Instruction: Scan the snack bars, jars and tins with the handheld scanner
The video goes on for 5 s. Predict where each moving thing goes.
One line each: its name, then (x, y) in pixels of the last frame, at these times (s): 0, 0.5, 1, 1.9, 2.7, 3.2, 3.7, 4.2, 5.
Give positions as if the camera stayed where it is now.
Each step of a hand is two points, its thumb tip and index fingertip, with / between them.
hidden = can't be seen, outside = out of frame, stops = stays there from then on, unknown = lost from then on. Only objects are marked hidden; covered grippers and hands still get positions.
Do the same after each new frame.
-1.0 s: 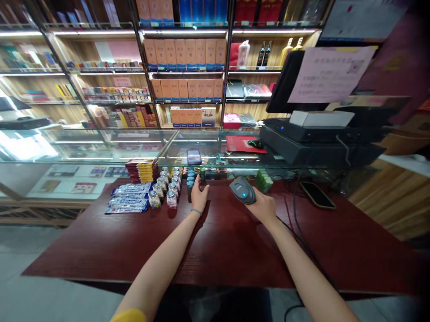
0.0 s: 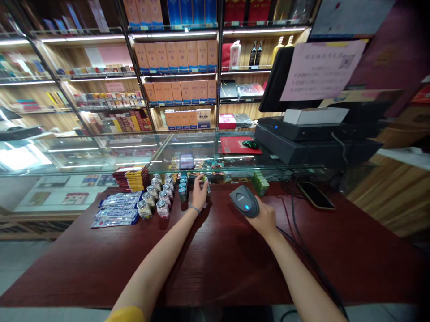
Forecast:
gray handheld barcode scanner: (245, 202) (221, 217) (225, 216) (294, 188) (299, 189) (292, 188) (248, 200) (226, 210) (221, 219)
small green tin: (206, 185) (198, 193) (199, 193) (261, 191) (267, 190) stops
small blue-lidded tin: (183, 196) (183, 196) (183, 196) (183, 196) (183, 196) (183, 196) (183, 196) (183, 196) (191, 200)
left hand: (207, 181)/(203, 175) (197, 189)/(196, 181) (197, 189)/(196, 181) (261, 192)/(257, 185) (268, 194)/(264, 187) (263, 196)/(257, 184) (211, 194)/(204, 185) (187, 199)/(180, 188) (188, 197)/(187, 189)
right hand: (246, 207)/(247, 199) (232, 224)/(227, 208) (234, 221)/(229, 210) (290, 195)/(300, 193) (295, 196)/(305, 194) (287, 196)/(297, 193) (249, 206)/(252, 199) (231, 217)/(229, 208) (231, 222)/(226, 209)

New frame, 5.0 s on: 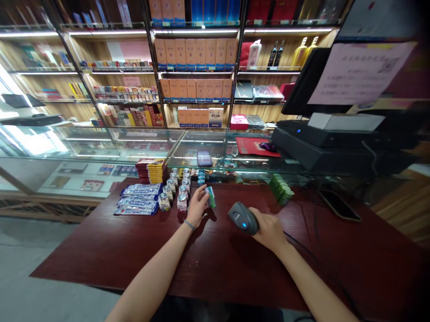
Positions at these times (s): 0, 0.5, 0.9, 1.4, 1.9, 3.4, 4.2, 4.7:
gray handheld barcode scanner: (243, 218) (239, 227) (246, 217) (283, 199) (317, 196) (274, 202) (251, 209) (244, 219)
small blue-lidded tin: (211, 197) (211, 197) (214, 198) (250, 179) (263, 179) stops
small blue-lidded tin: (201, 183) (201, 183) (201, 183) (201, 183) (201, 183) (201, 183) (204, 187) (213, 192)
left hand: (209, 194)/(206, 186) (209, 192)/(209, 185) (212, 195)/(210, 186) (252, 181)/(248, 174) (265, 180)/(263, 176) (222, 188)/(218, 179) (205, 192)/(205, 183) (211, 189)/(209, 182)
right hand: (253, 223)/(249, 210) (249, 230)/(243, 220) (255, 224)/(252, 212) (284, 208)/(288, 200) (312, 203)/(322, 200) (273, 210)/(278, 202) (254, 217)/(254, 207) (255, 223)/(249, 210)

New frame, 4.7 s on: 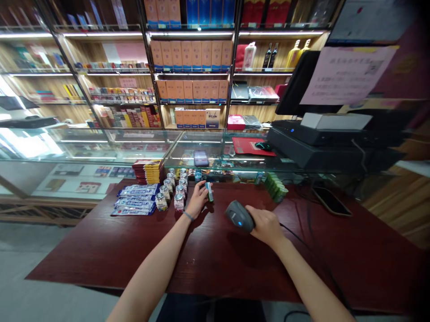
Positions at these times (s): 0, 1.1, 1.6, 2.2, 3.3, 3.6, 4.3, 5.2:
gray handheld barcode scanner: (240, 216) (261, 204) (294, 196) (308, 197) (284, 199) (256, 205) (244, 209) (240, 214)
small blue-lidded tin: (210, 191) (225, 188) (259, 180) stops
small blue-lidded tin: (198, 178) (198, 178) (198, 178) (198, 178) (198, 178) (198, 178) (199, 179) (212, 187)
left hand: (208, 189)/(205, 181) (227, 188)/(220, 182) (263, 183)/(257, 177) (264, 182)/(260, 178) (227, 182)/(221, 174) (207, 186)/(199, 178) (207, 187)/(197, 174) (211, 186)/(210, 179)
right hand: (250, 221)/(245, 208) (266, 212)/(267, 201) (293, 203)/(300, 197) (302, 202)/(313, 198) (282, 205)/(289, 196) (259, 211)/(261, 200) (250, 215)/(248, 204) (250, 219)/(246, 205)

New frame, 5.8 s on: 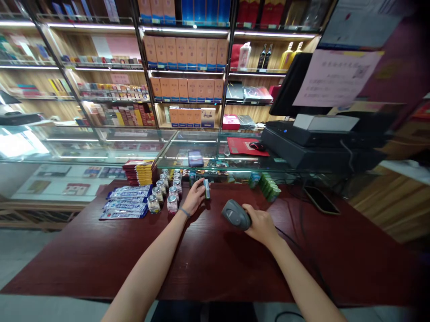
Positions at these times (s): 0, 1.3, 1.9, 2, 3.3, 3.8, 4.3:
gray handheld barcode scanner: (236, 215) (298, 195) (301, 196) (300, 195) (236, 197) (236, 203) (232, 210)
small blue-lidded tin: (207, 189) (257, 182) stops
small blue-lidded tin: (193, 179) (193, 179) (193, 179) (193, 179) (193, 179) (193, 180) (203, 185)
left hand: (206, 187)/(204, 179) (261, 186)/(256, 181) (259, 186)/(254, 181) (259, 187)/(253, 179) (200, 182)/(190, 169) (195, 182)/(194, 174) (201, 181)/(200, 174)
right hand: (245, 220)/(242, 208) (294, 202)/(303, 195) (294, 202)/(305, 196) (293, 202)/(304, 195) (239, 204)/(240, 198) (240, 208)/(239, 201) (240, 215)/(238, 203)

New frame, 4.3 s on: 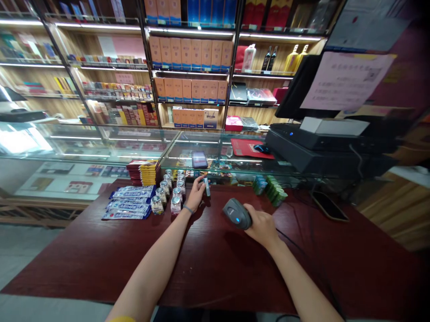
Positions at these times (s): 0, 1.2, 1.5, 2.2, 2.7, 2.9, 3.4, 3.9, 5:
gray handheld barcode scanner: (237, 214) (271, 197) (291, 195) (311, 196) (310, 196) (309, 196) (294, 197) (253, 206) (251, 207)
small blue-lidded tin: (207, 187) (228, 188) (251, 190) (264, 190) stops
left hand: (205, 183)/(204, 176) (230, 189)/(225, 183) (254, 191)/(249, 186) (266, 193)/(262, 187) (264, 192)/(260, 187) (263, 193)/(260, 187) (251, 193)/(247, 182) (204, 185)/(197, 177) (203, 178)/(197, 173)
right hand: (245, 220)/(243, 207) (272, 204)/(278, 197) (288, 202)/(297, 197) (302, 202)/(315, 199) (301, 202)/(314, 199) (300, 202)/(313, 199) (289, 204)/(299, 198) (254, 213)/(257, 203) (253, 214)/(255, 203)

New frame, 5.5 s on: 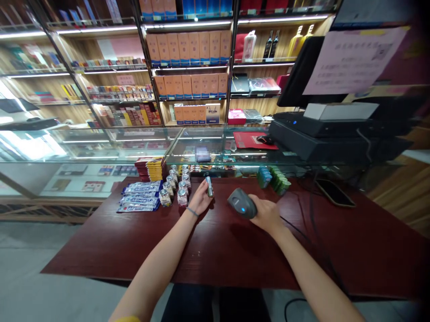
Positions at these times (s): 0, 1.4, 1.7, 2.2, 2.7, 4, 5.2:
gray handheld barcode scanner: (242, 204) (295, 182) (307, 182) (314, 183) (302, 183) (225, 209) (220, 216)
small blue-lidded tin: (210, 186) (255, 183) (268, 182) stops
left hand: (209, 181)/(210, 179) (259, 184)/(249, 179) (270, 186)/(265, 180) (272, 185)/(267, 179) (269, 189)/(259, 174) (189, 204)/(181, 188) (186, 197)/(181, 182)
right hand: (248, 208)/(246, 197) (290, 189)/(301, 185) (301, 189)/(312, 186) (304, 189)/(318, 186) (296, 189)/(304, 186) (230, 212)/(227, 203) (228, 220)/(225, 209)

